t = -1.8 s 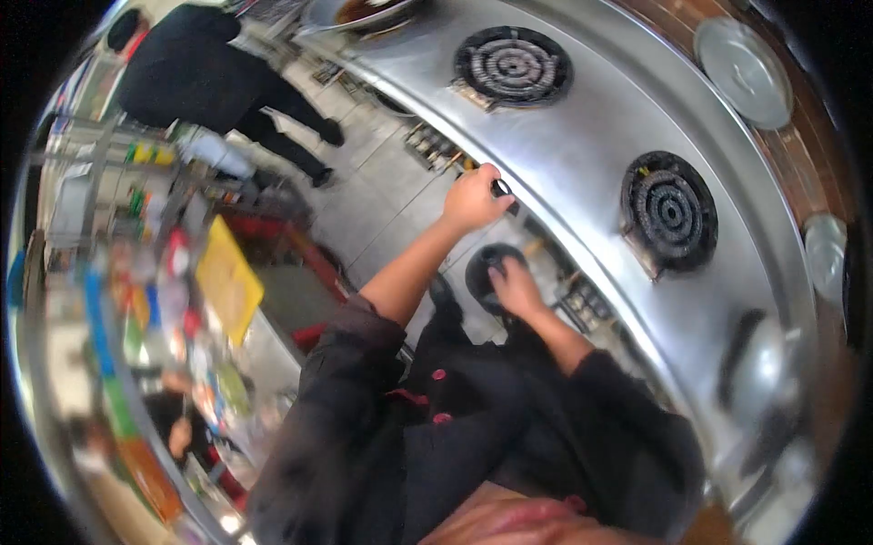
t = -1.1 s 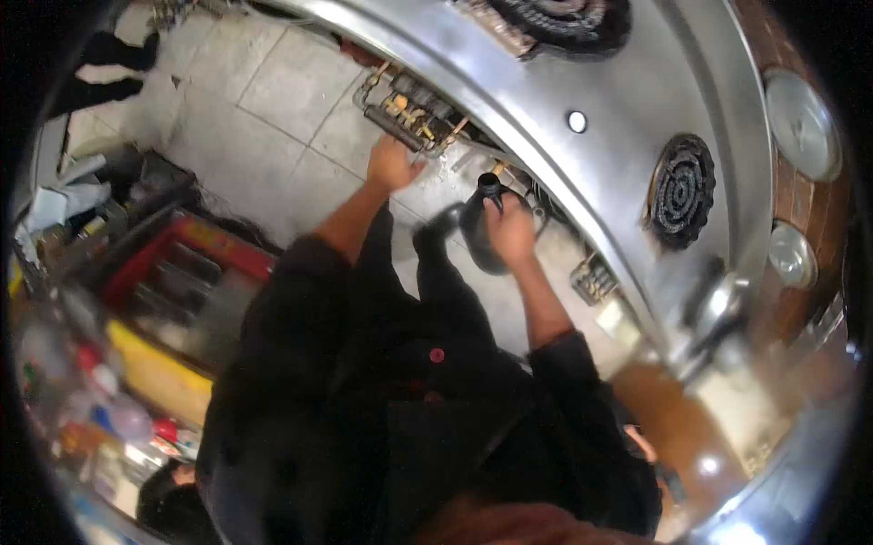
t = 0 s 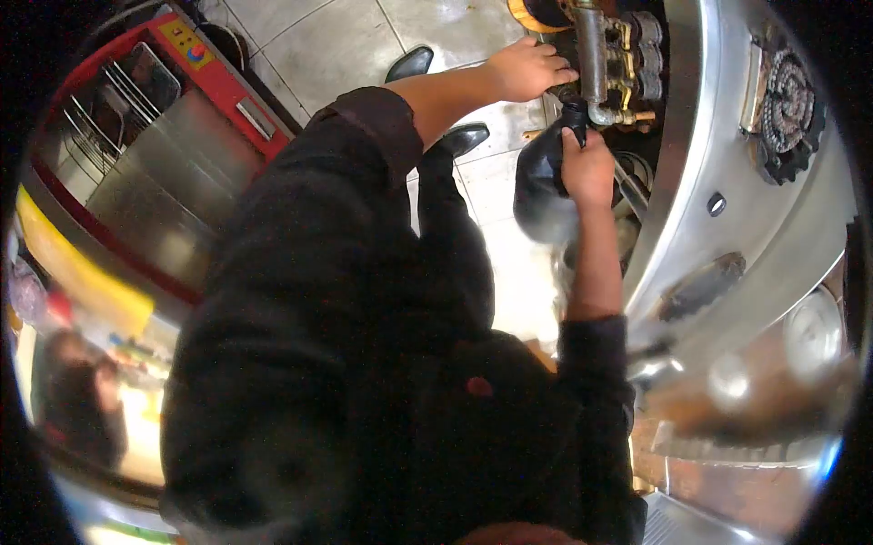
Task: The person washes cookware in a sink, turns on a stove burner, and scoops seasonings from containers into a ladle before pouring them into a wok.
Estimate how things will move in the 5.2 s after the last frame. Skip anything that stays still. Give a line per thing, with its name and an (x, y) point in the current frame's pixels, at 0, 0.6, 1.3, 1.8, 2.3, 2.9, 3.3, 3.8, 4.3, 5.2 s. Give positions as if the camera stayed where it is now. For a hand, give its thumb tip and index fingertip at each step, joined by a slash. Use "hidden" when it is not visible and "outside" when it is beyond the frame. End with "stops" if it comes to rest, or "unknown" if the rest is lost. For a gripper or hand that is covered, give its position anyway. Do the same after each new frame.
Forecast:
black plastic jug: (548, 184) (559, 192) (562, 195) (564, 196) (564, 196) (566, 196) (563, 195) (565, 195) (565, 196) (558, 192)
left hand: (544, 82)/(571, 76) (550, 74)/(573, 72) stops
right hand: (567, 129)/(580, 140) (573, 122)/(586, 128) (575, 121)/(589, 125) (574, 117)/(588, 131) (575, 117)/(590, 129) (576, 114)/(590, 120) (576, 115)/(591, 121) (575, 114)/(589, 117) (576, 113)/(592, 115) (575, 115)/(588, 123)

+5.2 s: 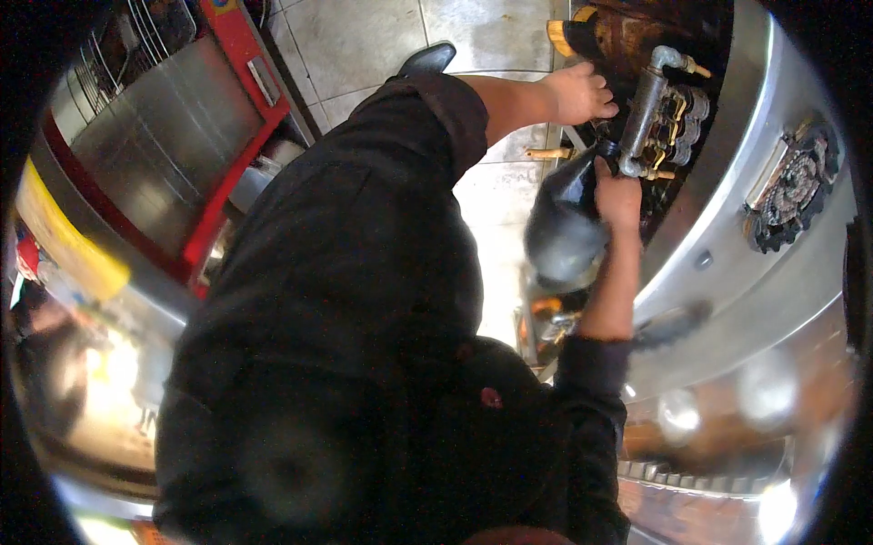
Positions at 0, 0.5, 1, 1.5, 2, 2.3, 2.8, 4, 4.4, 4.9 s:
black plastic jug: (566, 223) (565, 189) (543, 304) (504, 363) (493, 390) (471, 374) (436, 372) (455, 341) (467, 378) (479, 399)
small black bottle cap with white liner: (704, 259) (704, 259) (704, 259) (698, 281) (501, 387) (501, 387) (501, 387) (460, 322) (481, 377) hidden
left hand: (589, 107)/(608, 109) (583, 120)/(594, 116) (683, 310)/(699, 303) (685, 287)/(697, 280) (521, 389)/(528, 385) (522, 360)/(527, 354) (494, 354)/(497, 350) (464, 349)/(465, 346) (477, 384)/(482, 381) (487, 408)/(488, 405)
right hand: (601, 157)/(608, 165) (583, 193)/(584, 202) (532, 317)/(531, 321) (502, 368)/(495, 366) (503, 392)/(498, 387) (470, 377)/(464, 373) (439, 374)/(433, 371) (460, 341)/(456, 341) (476, 378)/(473, 377) (483, 398)/(480, 397)

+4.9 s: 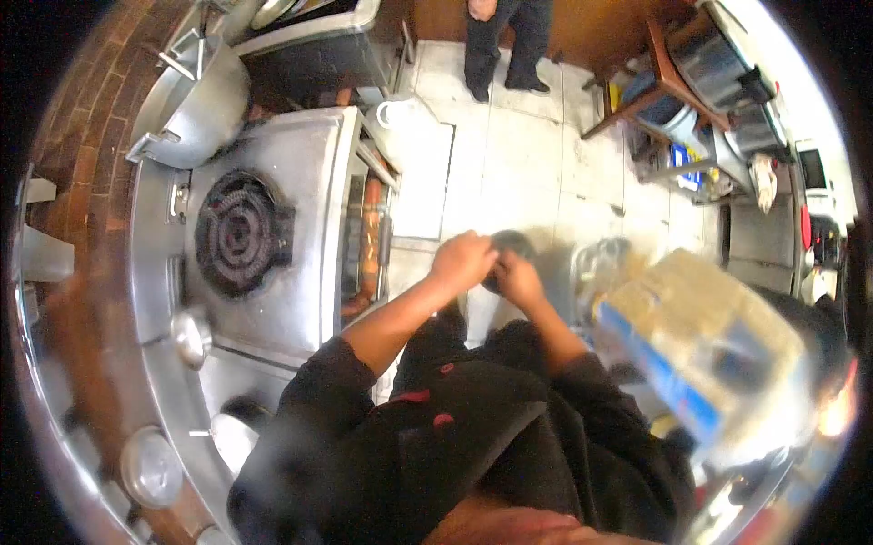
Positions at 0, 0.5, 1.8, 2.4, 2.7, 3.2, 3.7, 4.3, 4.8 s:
black plastic jug: (509, 256) (479, 100) hidden hidden hidden hidden hidden hidden hidden
left hand: (490, 257)/(484, 249) (466, 82)/(462, 72) (394, 7)/outside outside outside outside outside outside outside
right hand: (493, 264)/(503, 264) (468, 113)/(476, 113) (400, 36)/(397, 39) (424, 33)/(424, 40) outside outside outside outside outside/(229, 2)

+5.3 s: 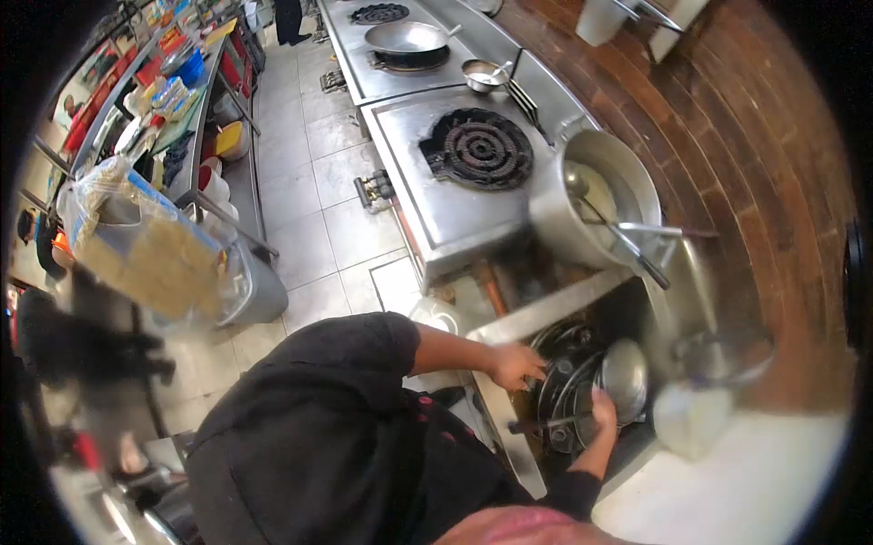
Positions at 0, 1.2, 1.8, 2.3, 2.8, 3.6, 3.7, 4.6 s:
left hand: (524, 385)/(539, 377) (237, 197)/(236, 202) (234, 107)/(232, 114) (251, 38)/(251, 40) (240, 52)/(238, 58) (249, 34)/(245, 38) (251, 33)/(247, 38) (269, 10)/(268, 13)
right hand: (599, 386)/(605, 390) (316, 52)/(325, 53) (330, 41)/(334, 42) outside/(303, 3) (314, 7)/(313, 12) (318, 21)/(318, 25) (315, 17)/(315, 21) outside

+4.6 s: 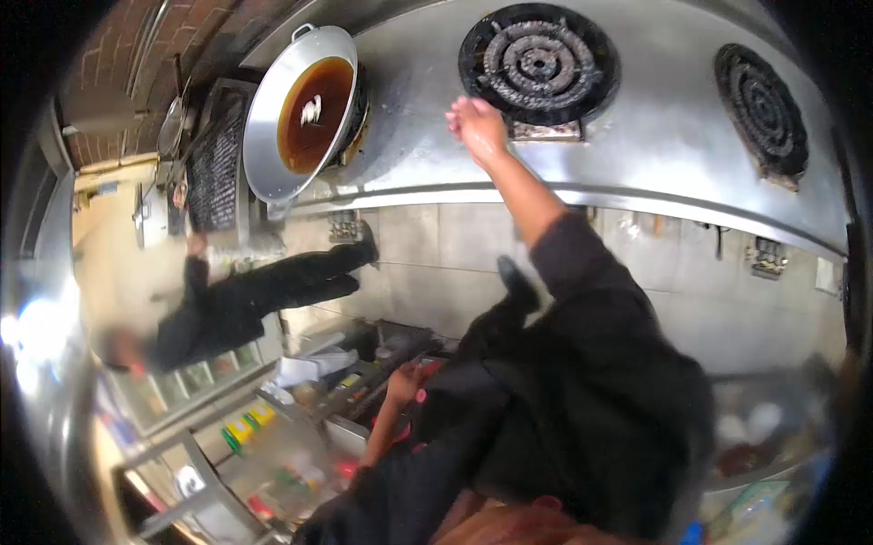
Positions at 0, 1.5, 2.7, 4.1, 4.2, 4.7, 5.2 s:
left hand: (424, 370)/(426, 367) (394, 381)/(397, 378) (412, 374)/(412, 370) (848, 310)/(844, 311) unknown
right hand: (459, 99)/(452, 107) (369, 142)/(374, 146) (380, 162)/(382, 168) unknown

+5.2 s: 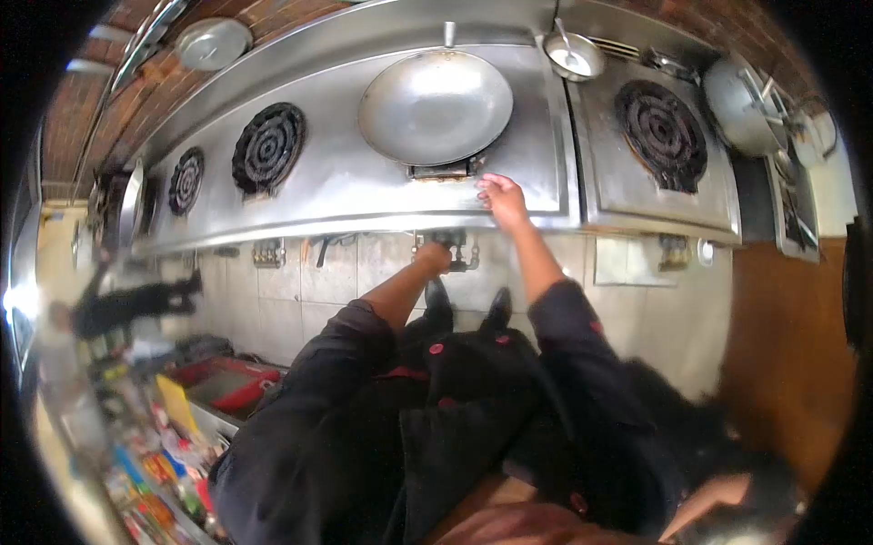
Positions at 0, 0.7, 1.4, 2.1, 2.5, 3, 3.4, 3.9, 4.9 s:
thin metal lighting rod: (469, 177) (475, 184) (493, 197) (260, 270) (165, 350) (191, 273) hidden hidden hidden
left hand: (446, 261)/(440, 260) (452, 260)/(445, 261) (464, 259)/(461, 260) (317, 389)/(314, 390) (321, 394)/(324, 396) (281, 399)/(287, 404) (237, 377)/(244, 383) (222, 364)/(225, 367) (347, 224)/(347, 219)
right hand: (487, 179)/(482, 179) (507, 165)/(494, 172) (522, 169)/(509, 175) (266, 248)/(268, 267) (122, 313)/(133, 328) (180, 260)/(186, 262) (190, 260)/(197, 257) (217, 276)/(222, 273) (413, 366)/(414, 364)

